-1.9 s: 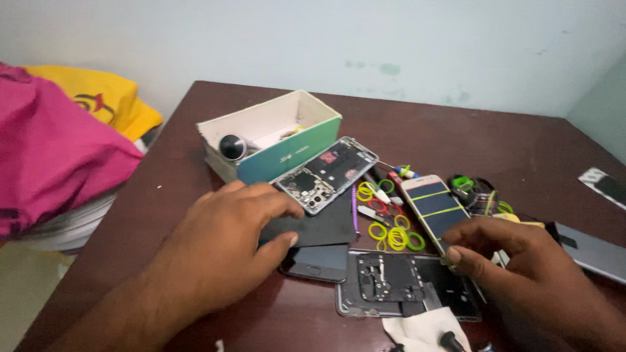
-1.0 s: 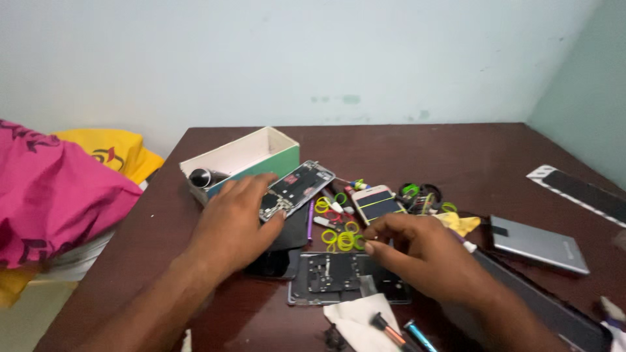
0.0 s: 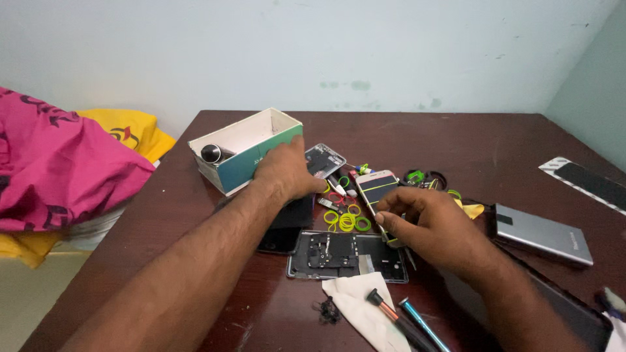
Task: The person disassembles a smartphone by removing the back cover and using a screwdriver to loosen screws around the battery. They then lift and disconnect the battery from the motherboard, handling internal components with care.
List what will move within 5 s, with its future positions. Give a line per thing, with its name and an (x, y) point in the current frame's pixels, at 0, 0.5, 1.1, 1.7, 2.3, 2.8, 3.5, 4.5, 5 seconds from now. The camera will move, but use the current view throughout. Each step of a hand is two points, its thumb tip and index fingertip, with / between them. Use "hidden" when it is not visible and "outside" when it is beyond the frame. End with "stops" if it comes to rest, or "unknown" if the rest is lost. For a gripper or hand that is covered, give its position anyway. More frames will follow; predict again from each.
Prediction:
opened smartphone with exposed battery: (317, 163) (303, 148) (269, 227) (246, 283) (232, 254) (251, 272) (356, 351) (275, 270) (280, 288)
white cleaning cloth: (362, 308) (362, 308) (362, 308) (371, 332) (403, 321) (432, 312) (322, 242) (448, 260) (448, 260)
clump of black adhesive scraps: (328, 311) (328, 311) (328, 311) (328, 311) (340, 328) (375, 256) (185, 275) stops
left hand: (323, 192)/(296, 150) (295, 189)/(288, 125) (281, 261)/(272, 193) (239, 333)/(272, 245) (224, 301)/(248, 219) (222, 334)/(251, 246) outside/(339, 339) (268, 315)/(286, 236) (266, 340)/(293, 248)
right hand: (376, 219)/(379, 219) (380, 221)/(379, 222) (365, 309)/(379, 288) (385, 333)/(379, 325) (374, 344)/(356, 318) (388, 271)/(384, 252) (290, 182)/(287, 184) outside/(387, 323) outside/(363, 335)

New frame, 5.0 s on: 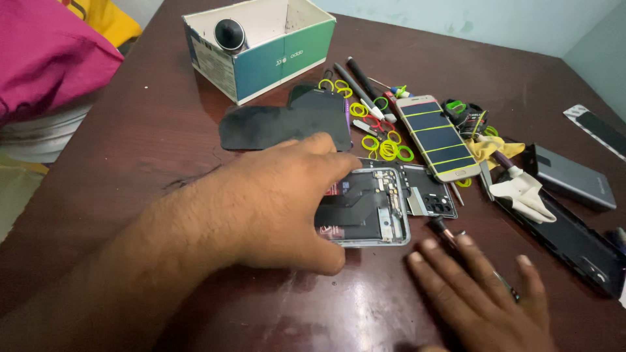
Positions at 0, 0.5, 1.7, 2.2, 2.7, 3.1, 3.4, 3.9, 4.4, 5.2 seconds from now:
opened smartphone with exposed battery: (340, 207) (320, 171) (417, 298) (410, 298) (392, 275) stops
black and orange screwdriver: (469, 256) (471, 270) (519, 237) (522, 236) (537, 234) stops
metallic blue screwdriver: (496, 275) (496, 275) (520, 220) (549, 235) stops
flat black protective sheet: (284, 128) (284, 128) (284, 128) (284, 128) (284, 128) (284, 128) (284, 128) (284, 128) (284, 128) (308, 125)
left hand: (329, 263)/(349, 165) (315, 219)/(330, 122) (400, 321)/(427, 255) (394, 344)/(427, 257) (317, 146)/(315, 137) (333, 203)/(331, 183) (358, 211)/(365, 181) (325, 146)/(325, 122) (250, 73)/(251, 61) (305, 147)/(295, 101)
right hand: (408, 345)/(419, 262) (327, 326)/(320, 284) (524, 261)/(524, 238) (500, 262)/(495, 250) unknown

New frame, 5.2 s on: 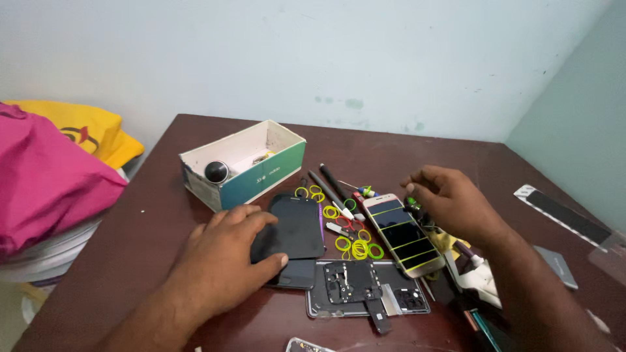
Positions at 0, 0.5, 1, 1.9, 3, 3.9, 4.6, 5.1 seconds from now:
opened smartphone with exposed battery: (308, 347) (308, 347) (308, 347) outside outside outside outside outside
black and orange screwdriver: (473, 325) (473, 325) outside outside outside outside outside outside
flat black protective sheet: (284, 240) (287, 234) (299, 233) (266, 250) stops
left hand: (281, 261)/(272, 218) (283, 260)/(257, 228) (315, 298)/(311, 248) outside/(335, 347) outside outside outside outside/(343, 351)
right hand: (410, 189)/(407, 189) (476, 251)/(470, 246) outside outside outside outside outside outside

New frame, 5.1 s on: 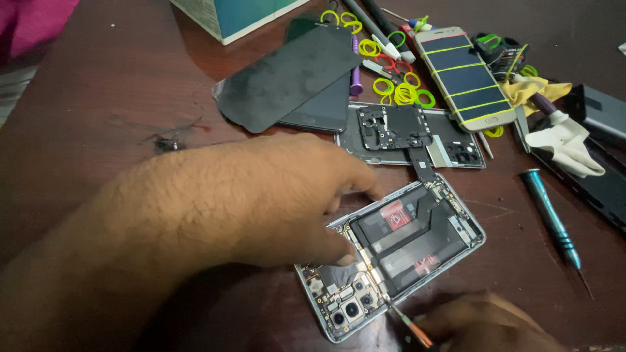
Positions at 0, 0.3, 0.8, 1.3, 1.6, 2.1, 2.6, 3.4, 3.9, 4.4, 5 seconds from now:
black and orange screwdriver: (419, 334) (416, 333) (400, 339) (420, 332) (414, 327) (396, 331) (401, 337) (395, 332) (409, 341) (399, 337) (401, 327)
left hand: (348, 269)/(387, 211) (348, 270)/(390, 211) (346, 275)/(383, 215) (350, 278)/(388, 220) (348, 273)/(391, 228) (342, 261)/(368, 221) (340, 265)/(364, 217) (353, 279)/(379, 207) (354, 285)/(381, 207) (360, 288)/(377, 213) (363, 290)/(381, 215)
right hand: (434, 349)/(425, 331) (431, 349)/(420, 330) (414, 349)/(409, 332) outside/(427, 334) outside/(443, 326) (399, 339)/(400, 316) outside/(412, 326) (407, 335)/(414, 320) (413, 342)/(423, 327) (405, 341)/(417, 330) (402, 340)/(417, 331)

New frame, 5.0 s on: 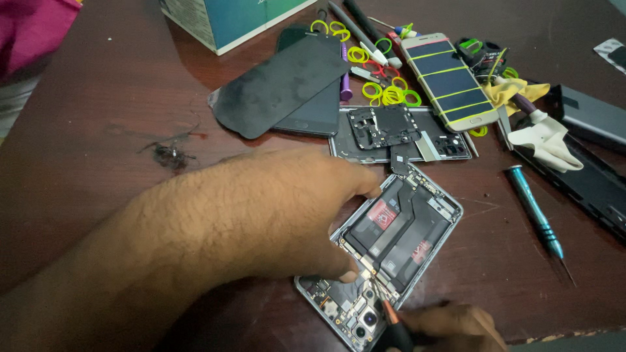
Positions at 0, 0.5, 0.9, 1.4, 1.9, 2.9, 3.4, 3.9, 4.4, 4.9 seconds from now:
opened smartphone with exposed battery: (379, 257) (383, 256) (385, 259) (389, 262) (388, 264) (386, 263) (390, 263) (392, 261) stops
black and orange screwdriver: (395, 323) (389, 322) (391, 325) (396, 323) (388, 327) (388, 326) (386, 314) (383, 309) (378, 309) outside
left hand: (352, 283)/(369, 212) (349, 275)/(378, 221) (348, 275)/(385, 220) (348, 280)/(387, 219) (343, 278)/(383, 219) (348, 281)/(382, 219) (345, 275)/(388, 224) (345, 277)/(384, 230) (343, 271)/(379, 227) (368, 307)/(382, 231)
right hand: (396, 335)/(410, 326) (383, 336)/(401, 317) (403, 337)/(402, 313) (417, 340)/(399, 306) (405, 338)/(398, 302) (405, 333)/(396, 308) (394, 324)/(391, 290) (383, 324)/(383, 292) (370, 321)/(389, 318) (577, 238)/outside

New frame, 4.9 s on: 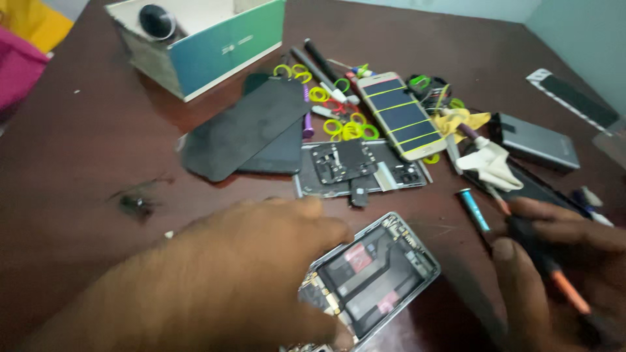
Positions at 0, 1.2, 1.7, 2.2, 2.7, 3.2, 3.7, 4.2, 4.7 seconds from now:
opened smartphone with exposed battery: (352, 288) (349, 303) (364, 301) (354, 298) (338, 101) (315, 144) (321, 149) (310, 161) (307, 161)
black and orange screwdriver: (538, 256) (466, 260) (424, 239) (424, 239) (424, 239) hidden hidden hidden hidden
left hand: (328, 337)/(340, 259) (274, 339)/(321, 235) (280, 331)/(321, 243) (280, 333)/(330, 233) (300, 163)/(293, 26) (306, 137)/(326, 119) (307, 123)/(335, 121) (294, 134)/(313, 139) (298, 122)/(323, 121)
right hand: (505, 249)/(557, 223) (463, 290)/(473, 254) (423, 339)/(418, 245) (405, 325)/(376, 243) (337, 194)/(367, 114) (348, 136)/(331, 124) (356, 144)/(335, 133) (352, 154)/(332, 138) (347, 151)/(329, 135)

